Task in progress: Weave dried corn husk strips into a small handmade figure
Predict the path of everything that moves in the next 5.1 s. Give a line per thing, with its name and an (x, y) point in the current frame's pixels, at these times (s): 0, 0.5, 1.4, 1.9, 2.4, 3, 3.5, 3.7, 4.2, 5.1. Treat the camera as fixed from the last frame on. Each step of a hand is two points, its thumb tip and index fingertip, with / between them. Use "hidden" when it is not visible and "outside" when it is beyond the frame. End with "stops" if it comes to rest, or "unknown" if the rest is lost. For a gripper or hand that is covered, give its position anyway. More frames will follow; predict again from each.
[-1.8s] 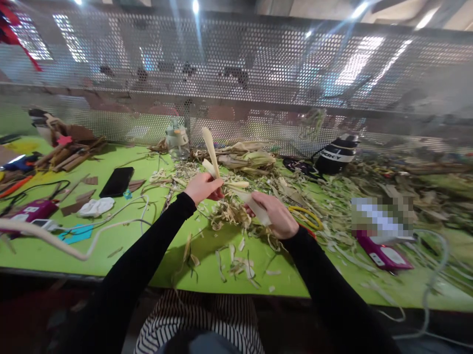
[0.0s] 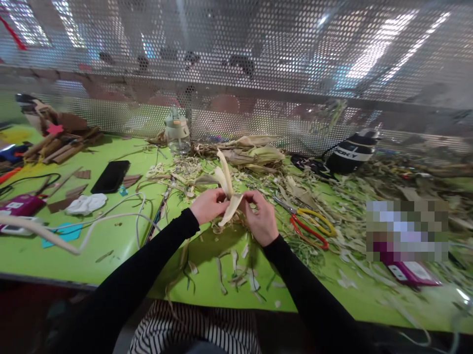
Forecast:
pale corn husk strips being woven: (231, 199) (234, 201) (239, 201) (247, 199) (245, 195) (244, 194) (237, 200) (237, 200) (237, 205) (247, 210)
left hand: (241, 205)/(237, 203) (244, 225)/(236, 223) (248, 217)/(238, 218) (251, 212)/(245, 212) (245, 198)/(240, 200) (242, 197)/(239, 201) (245, 209)/(243, 215) (244, 202)/(243, 216) (243, 215)/(244, 215) (255, 216)/(245, 228)
right hand: (241, 199)/(239, 199) (236, 211)/(233, 192) (243, 205)/(239, 205) (250, 194)/(252, 196) (249, 197)/(261, 182) (246, 195)/(243, 194) (245, 202)/(237, 202) (244, 202)/(239, 200) (243, 200)/(240, 193) (254, 193)/(243, 195)

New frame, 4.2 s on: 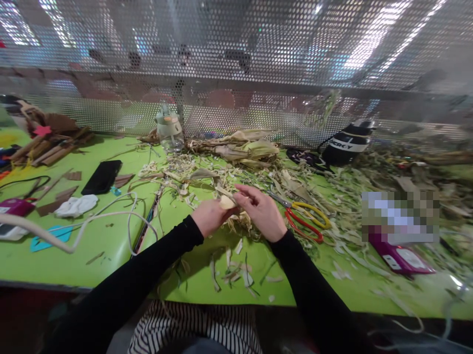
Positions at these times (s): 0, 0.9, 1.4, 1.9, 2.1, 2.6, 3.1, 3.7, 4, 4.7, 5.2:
pale corn husk strips being woven: (230, 201) (239, 205) (235, 206) (232, 205) (231, 208) (234, 208) (237, 207) (238, 214) (241, 211) (241, 218) (235, 213)
left hand: (236, 210)/(237, 210) (247, 210)/(237, 223) (245, 207)/(236, 218) (234, 199)/(235, 211) (232, 202)/(233, 211) (239, 217)/(238, 217) (242, 216)/(239, 220) (247, 225)/(241, 229) (242, 211)/(239, 217) (246, 226)/(240, 233) (243, 222)/(238, 224)
right hand: (234, 194)/(232, 188) (245, 187)/(236, 190) (243, 195)/(234, 199) (241, 205)/(234, 203) (240, 210)/(232, 207) (243, 208)/(241, 212) (242, 209)/(239, 212) (243, 220)/(244, 225) (243, 209)/(244, 211) (246, 223)/(243, 227) (238, 216)/(239, 217)

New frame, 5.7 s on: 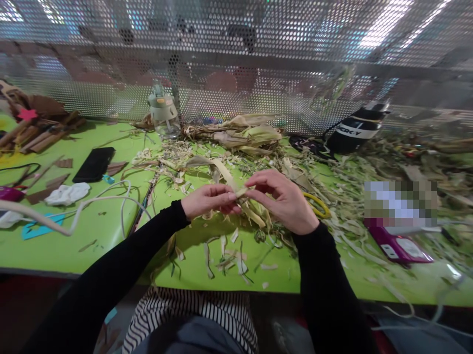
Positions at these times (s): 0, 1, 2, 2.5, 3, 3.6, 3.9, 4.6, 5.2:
pale corn husk strips being woven: (239, 195) (238, 190) (240, 192) (233, 194) (237, 202) (223, 185) (224, 185) (232, 197) (220, 184)
left hand: (240, 197)/(237, 202) (241, 194)/(238, 198) (244, 200)/(241, 199) (244, 201)/(227, 218) (245, 205)/(228, 211) (230, 196)/(226, 191) (230, 194)/(227, 191) (240, 202)/(232, 213) (227, 180)/(229, 178)
right hand: (244, 193)/(241, 189) (245, 182)/(248, 194) (237, 184)/(240, 186) (232, 185)/(231, 196) (242, 178)/(237, 184) (232, 200)/(240, 213) (243, 194)/(240, 206) (249, 180)/(254, 189) (219, 210)/(230, 222)

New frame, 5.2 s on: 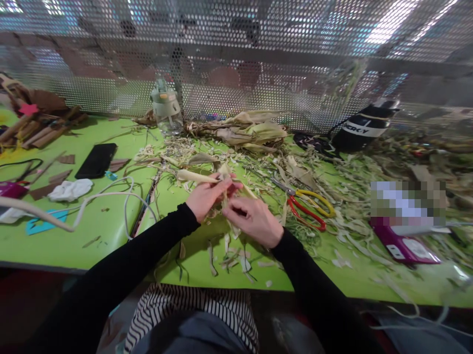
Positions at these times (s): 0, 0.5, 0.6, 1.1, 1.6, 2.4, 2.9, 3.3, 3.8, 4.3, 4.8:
pale corn husk strips being woven: (225, 182) (230, 187) (234, 185) (239, 196) (247, 200) (239, 190) (234, 183) (231, 183) (231, 182) (231, 182) (232, 189)
left hand: (232, 178)/(234, 176) (237, 193)/(236, 188) (244, 195)/(234, 192) (245, 205)/(240, 213) (254, 209)/(250, 212) (242, 185)/(253, 194) (240, 181)/(242, 185) (241, 184)/(239, 186) (232, 181)/(235, 181) (228, 182)/(231, 184) (239, 188)/(236, 190)
right hand: (223, 208)/(234, 220) (242, 184)/(243, 197) (242, 184)/(243, 198) (247, 185)/(246, 191) (249, 182)/(249, 192) (266, 177)/(261, 176) (244, 189)/(242, 195) (242, 192)/(241, 201) (243, 191)/(244, 190) (239, 191)/(239, 193) (233, 201)/(234, 207)

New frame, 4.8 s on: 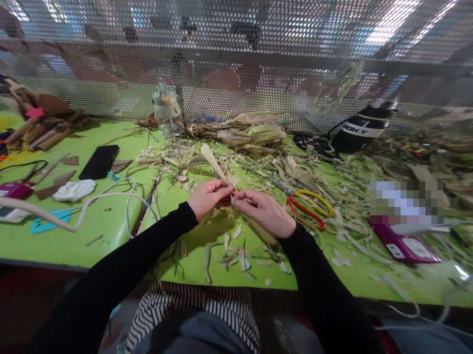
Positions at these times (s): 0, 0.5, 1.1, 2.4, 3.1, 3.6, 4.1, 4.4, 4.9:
pale corn husk strips being woven: (232, 189) (238, 193) (240, 194) (232, 187) (232, 184) (234, 186) (234, 186) (228, 189) (239, 195)
left hand: (239, 188)/(236, 190) (246, 196)/(243, 202) (250, 205)/(246, 213) (234, 183)/(233, 181) (239, 186)/(239, 191) (234, 186)/(234, 193) (243, 189)/(240, 190) (239, 189)/(232, 196) (244, 197)/(245, 198)
right hand: (233, 201)/(233, 207) (242, 185)/(238, 198) (239, 189)/(238, 199) (228, 201)/(234, 211) (240, 190)/(239, 200) (238, 198)/(237, 206) (241, 197)/(239, 204) (234, 198)/(236, 208) (246, 185)/(243, 189)

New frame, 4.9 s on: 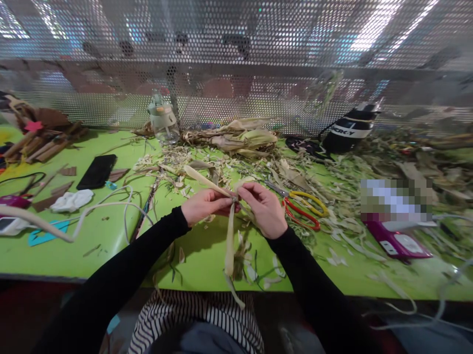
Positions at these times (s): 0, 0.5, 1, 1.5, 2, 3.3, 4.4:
pale corn husk strips being woven: (233, 199) (235, 201) (232, 194) (242, 210) (241, 213) (224, 184) (230, 199)
left hand: (237, 200)/(239, 201) (241, 206)/(244, 209) (234, 191)/(235, 195) (248, 210)/(246, 218) (250, 216)/(247, 225) (226, 187)/(227, 186) (229, 195)/(226, 196)
right hand: (239, 189)/(237, 192) (238, 190)/(238, 198) (243, 186)/(242, 185) (236, 191)/(230, 200) (234, 191)/(228, 201) (226, 200)/(226, 201) (233, 205)/(227, 199)

